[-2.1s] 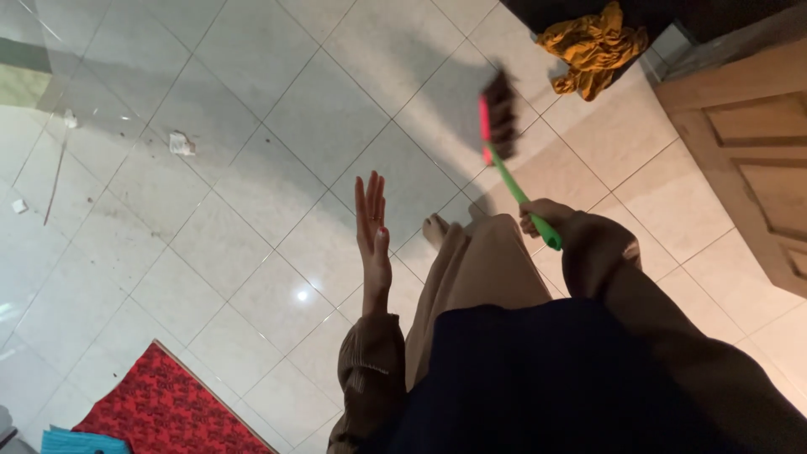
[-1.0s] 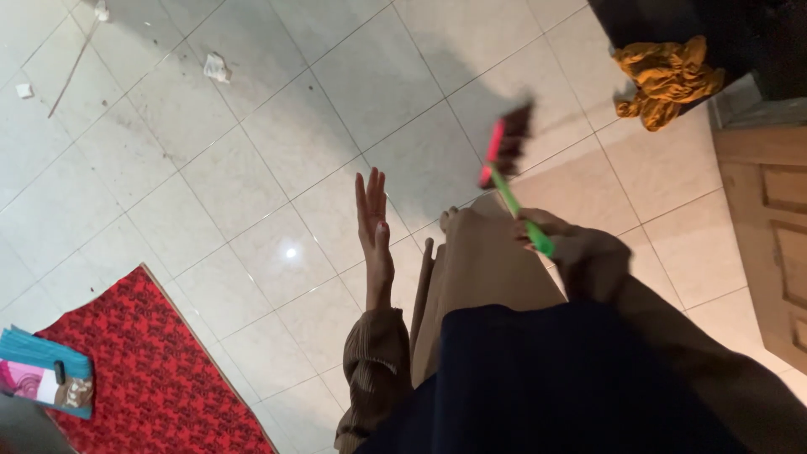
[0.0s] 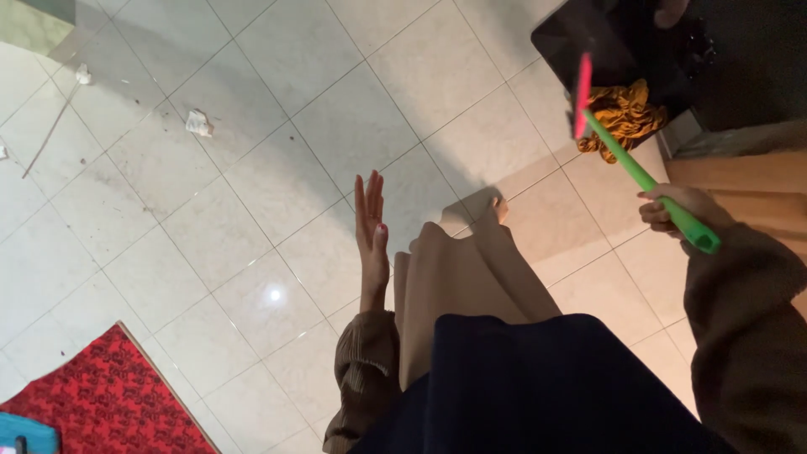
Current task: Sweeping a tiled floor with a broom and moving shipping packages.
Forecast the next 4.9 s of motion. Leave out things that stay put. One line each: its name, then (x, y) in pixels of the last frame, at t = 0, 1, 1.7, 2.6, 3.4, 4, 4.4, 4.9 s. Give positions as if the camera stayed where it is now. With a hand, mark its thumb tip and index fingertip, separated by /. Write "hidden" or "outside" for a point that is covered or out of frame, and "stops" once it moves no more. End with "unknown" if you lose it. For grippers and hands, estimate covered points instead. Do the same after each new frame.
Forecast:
broom with green handle and pink head: (618, 151) (562, 73) (521, 43) outside outside outside outside outside
left hand: (382, 222)/(356, 174) (457, 112)/(408, 81) (365, 45)/(328, 31) outside outside outside outside outside
right hand: (645, 192)/(637, 194) (626, 108)/(627, 113) (564, 52)/(570, 53) outside outside (572, 10)/(584, 2) outside outside

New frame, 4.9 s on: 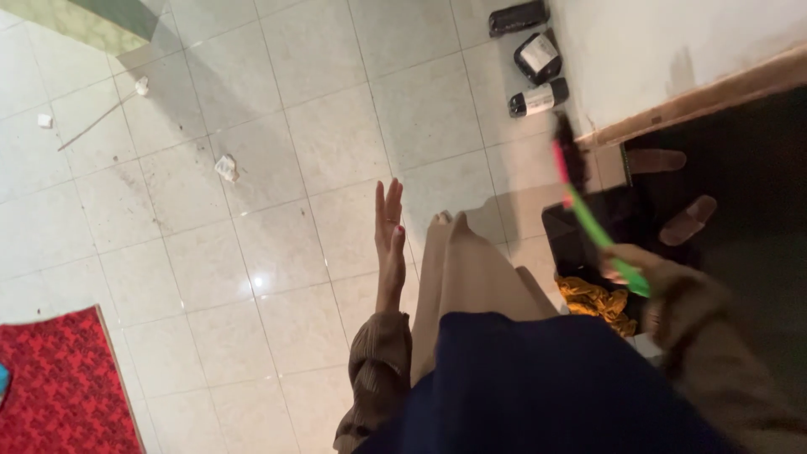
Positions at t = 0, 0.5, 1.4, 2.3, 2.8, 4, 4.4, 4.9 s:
broom with green handle and pink head: (586, 217) (458, 147) outside outside outside outside stops
left hand: (401, 226)/(378, 181) (358, 141)/(340, 104) outside outside outside outside (529, 23)/(533, 23) (531, 77)/(536, 72)
right hand: (596, 254)/(603, 262) (505, 187)/(501, 188) outside outside outside outside (578, 74)/(577, 76) (551, 106)/(558, 108)

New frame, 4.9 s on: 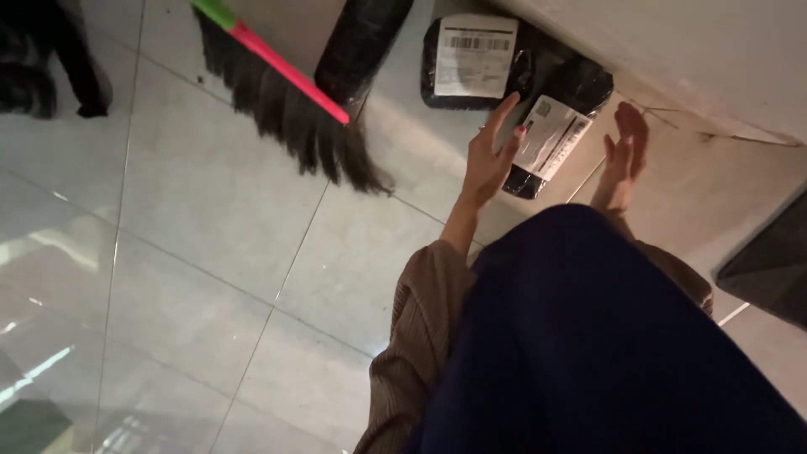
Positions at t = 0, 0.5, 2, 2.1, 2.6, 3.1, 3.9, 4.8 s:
left hand: (524, 128)/(517, 93) (516, 148)/(507, 113) unknown
right hand: (624, 142)/(627, 109) (586, 142)/(604, 109) unknown

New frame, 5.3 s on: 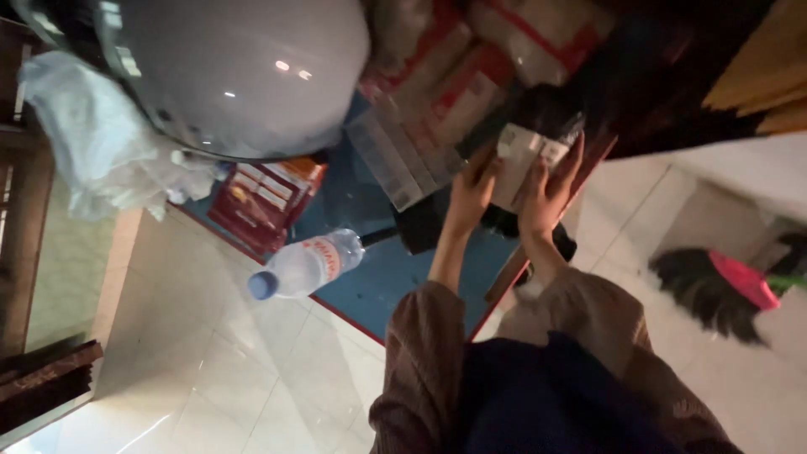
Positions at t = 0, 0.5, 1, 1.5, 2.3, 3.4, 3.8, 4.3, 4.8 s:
oblong black package with white label: (531, 159) (530, 162) (526, 159) (524, 149) (482, 160) (510, 183) stops
left hand: (494, 164)/(495, 143) (505, 160)/(500, 127) (546, 168)/(526, 122) (538, 174)/(513, 114) (476, 153)/(467, 123) outside outside outside outside
right hand: (539, 159)/(579, 134) (541, 161)/(579, 129) (651, 228)/(679, 174) (650, 253)/(670, 201) (664, 263)/(679, 209) outside outside outside outside

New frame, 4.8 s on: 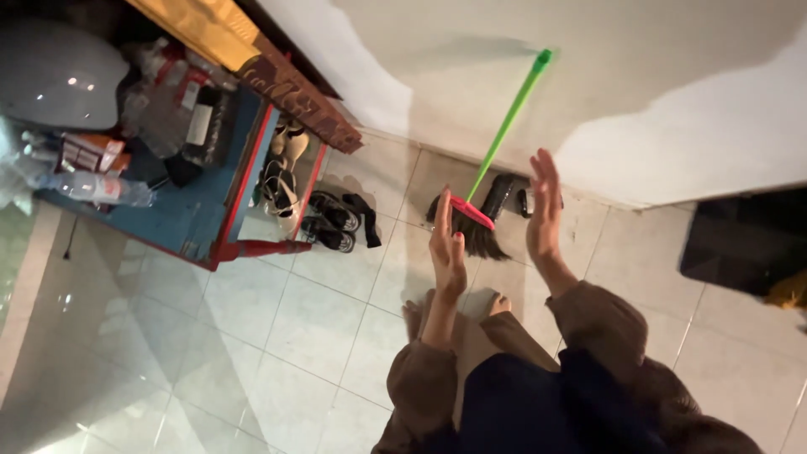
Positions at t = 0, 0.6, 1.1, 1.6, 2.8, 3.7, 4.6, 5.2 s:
broom with green handle and pink head: (499, 139) (499, 139) (499, 139) (501, 142) (484, 209) (472, 295) (415, 178) (476, 266)
left hand: (456, 234)/(443, 192) (411, 197)/(399, 165) (400, 173)/(387, 147) (414, 187)/(394, 165) (412, 334)/(384, 311) (337, 414)/(321, 385) (353, 389)/(338, 372) (368, 384)/(350, 361)
right hand: (540, 184)/(546, 152) (561, 108)/(540, 101) (581, 117)/(563, 115) (529, 100)/(515, 125) (543, 226)/(546, 226) (518, 293)/(509, 284) (443, 181)/(446, 174) (529, 259)/(537, 257)

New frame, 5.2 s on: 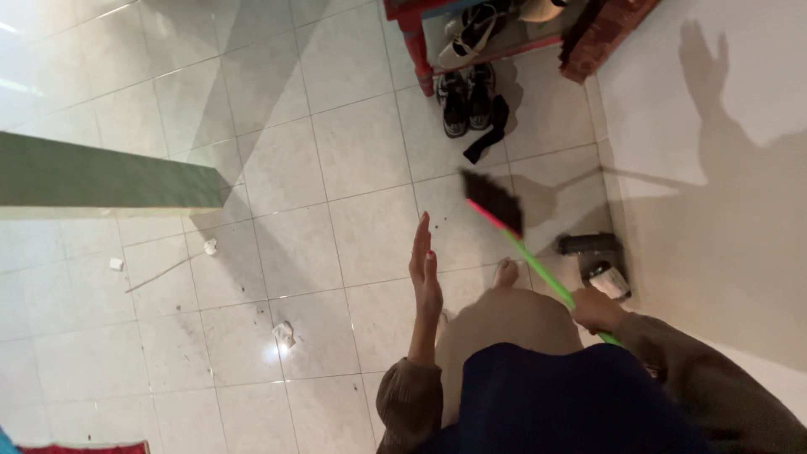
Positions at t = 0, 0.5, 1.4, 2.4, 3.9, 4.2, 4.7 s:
broom with green handle and pink head: (540, 267) (512, 310) (511, 377) (581, 440) (429, 411) (441, 403) (520, 355)
left hand: (430, 250)/(424, 216) (380, 323)/(389, 281) (387, 392)/(396, 347) outside/(441, 450) outside outside outside/(272, 416)
right hand: (581, 312)/(586, 318) (552, 376)/(552, 368) (550, 449)/(547, 448) outside outside outside (538, 390)/(540, 399)

